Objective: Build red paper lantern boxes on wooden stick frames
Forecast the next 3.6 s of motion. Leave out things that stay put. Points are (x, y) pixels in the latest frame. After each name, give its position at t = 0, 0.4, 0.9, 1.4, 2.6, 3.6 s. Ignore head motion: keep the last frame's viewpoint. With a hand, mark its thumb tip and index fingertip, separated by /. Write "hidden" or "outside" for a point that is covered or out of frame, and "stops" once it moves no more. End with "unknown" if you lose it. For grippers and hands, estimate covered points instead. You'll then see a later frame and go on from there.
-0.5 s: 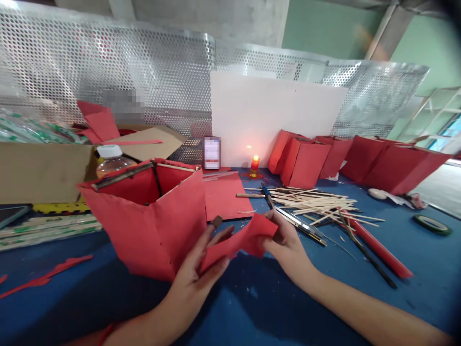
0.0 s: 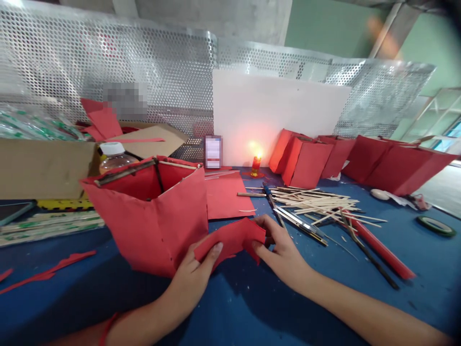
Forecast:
red paper sheet with folded flap: (230, 241) (236, 249) (238, 237) (232, 244) (252, 307) (247, 296)
right hand: (254, 243)/(247, 234) (256, 237)/(252, 242) (260, 228)/(254, 227) (254, 226)/(255, 239) (243, 264)/(250, 276) (254, 230)/(253, 250)

